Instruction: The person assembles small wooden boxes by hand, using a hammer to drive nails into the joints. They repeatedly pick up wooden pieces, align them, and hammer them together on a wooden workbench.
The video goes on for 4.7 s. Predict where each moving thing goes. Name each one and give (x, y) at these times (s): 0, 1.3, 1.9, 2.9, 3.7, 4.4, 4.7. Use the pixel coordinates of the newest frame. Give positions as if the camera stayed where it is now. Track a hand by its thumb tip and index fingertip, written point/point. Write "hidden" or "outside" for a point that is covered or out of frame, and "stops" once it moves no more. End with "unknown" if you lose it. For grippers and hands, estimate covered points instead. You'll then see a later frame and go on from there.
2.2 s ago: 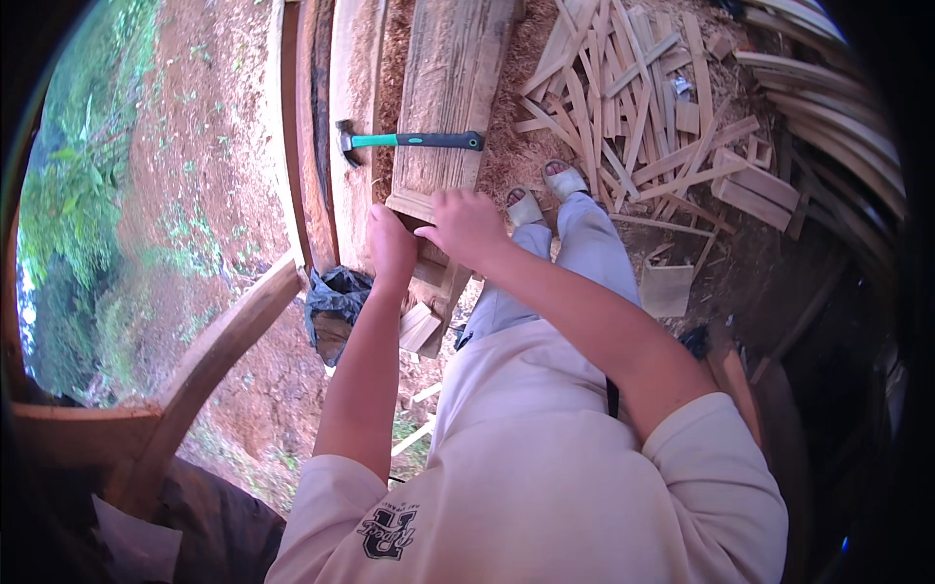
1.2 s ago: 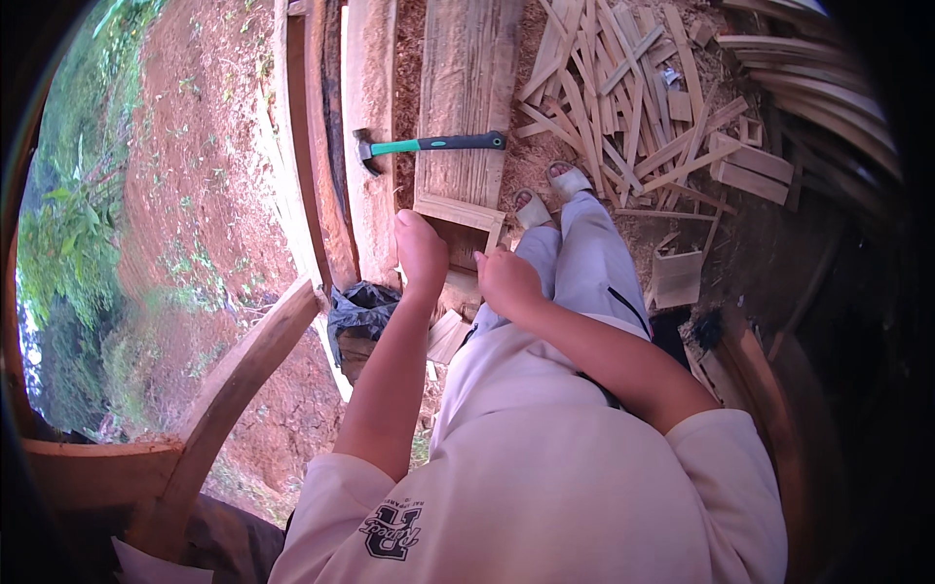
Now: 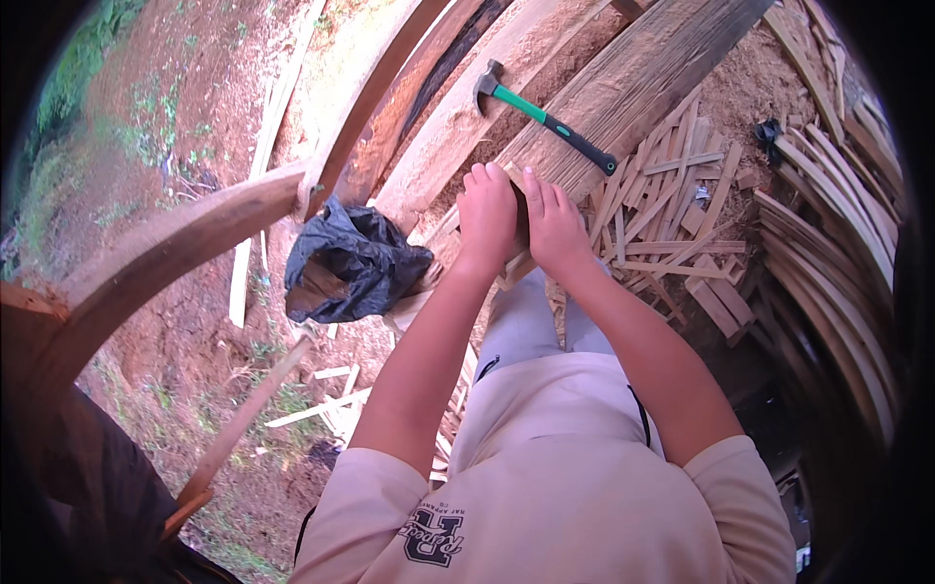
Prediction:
claw hammer with green and black handle: (544, 118) (546, 93) (559, 210) (559, 217) (613, 226) (623, 204) (566, 184)
small square wooden box frame: (511, 222) (526, 210) (520, 209) stops
left hand: (500, 188)/(493, 182) (483, 209)/(468, 198) (480, 202)/(469, 197) (481, 204)/(469, 198) (476, 199)/(470, 197) stops
right hand: (536, 214)/(532, 170) (564, 118)/(567, 103) (583, 245)/(576, 229) (578, 262)/(575, 243) (583, 270)/(584, 247) (587, 258)/(594, 241) (577, 259)/(585, 250)

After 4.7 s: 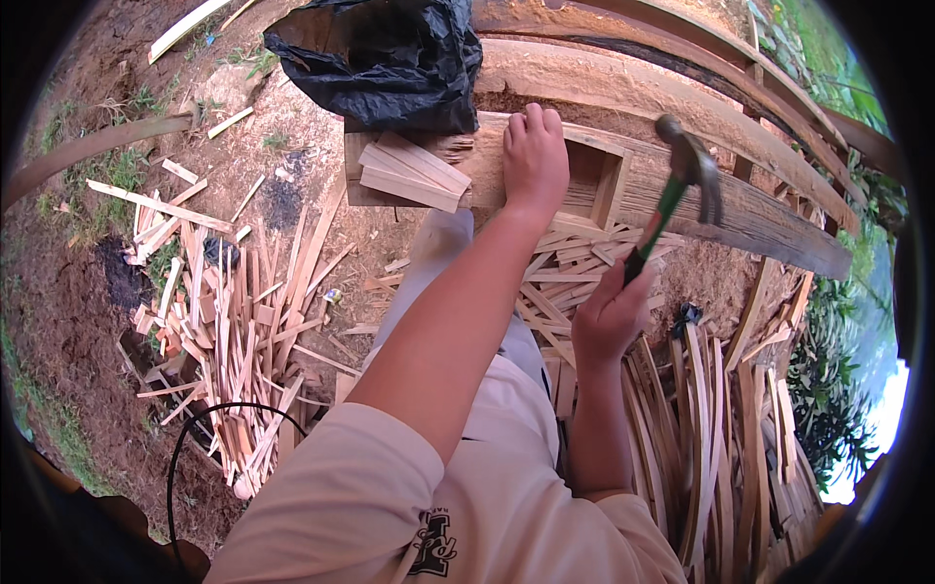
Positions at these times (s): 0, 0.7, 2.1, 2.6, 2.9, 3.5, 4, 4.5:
claw hammer with green and black handle: (665, 209) (688, 253) (652, 172) (697, 233) (697, 233) (697, 233) (697, 233) (655, 172)
small square wooden box frame: (579, 178) (568, 177) (503, 228) (554, 277) (607, 338) (592, 377) (558, 315) (508, 252)
left hand: (550, 135)/(549, 128) (540, 139)/(541, 124) (528, 169)/(531, 164) (616, 219)/(627, 208) (633, 240)/(632, 218) (629, 277)/(645, 277) (580, 243)/(600, 236) (510, 194)/(522, 186)
right hand: (612, 261)/(615, 260) (642, 303)/(642, 300) (632, 208)/(649, 203) (682, 331)/(660, 313) (694, 370)/(666, 367) (652, 439)/(632, 420) (624, 340)/(600, 337) (626, 208)/(644, 205)

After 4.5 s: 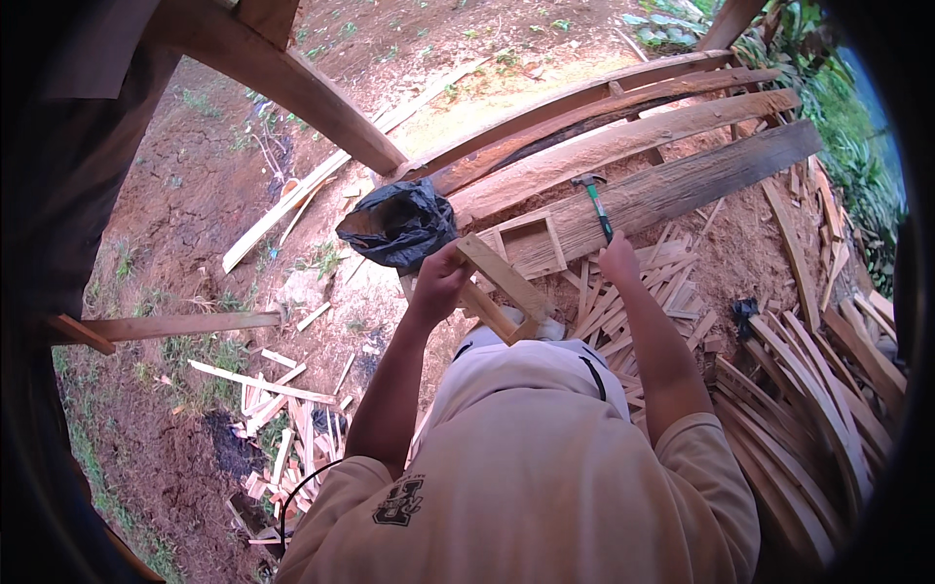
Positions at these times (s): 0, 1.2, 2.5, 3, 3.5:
claw hammer with green and black handle: (600, 213) (624, 198) (593, 171) (573, 178) (610, 174)
small square wooden box frame: (494, 289) (543, 173) (536, 166) stops
left hand: (478, 258)/(484, 253) (551, 202)/(565, 188) (577, 193)/(560, 138) unknown
right hand: (603, 251)/(616, 241) (633, 234)/(638, 239) (586, 219)/(593, 209) (574, 227)/(581, 220) (585, 224)/(593, 218)

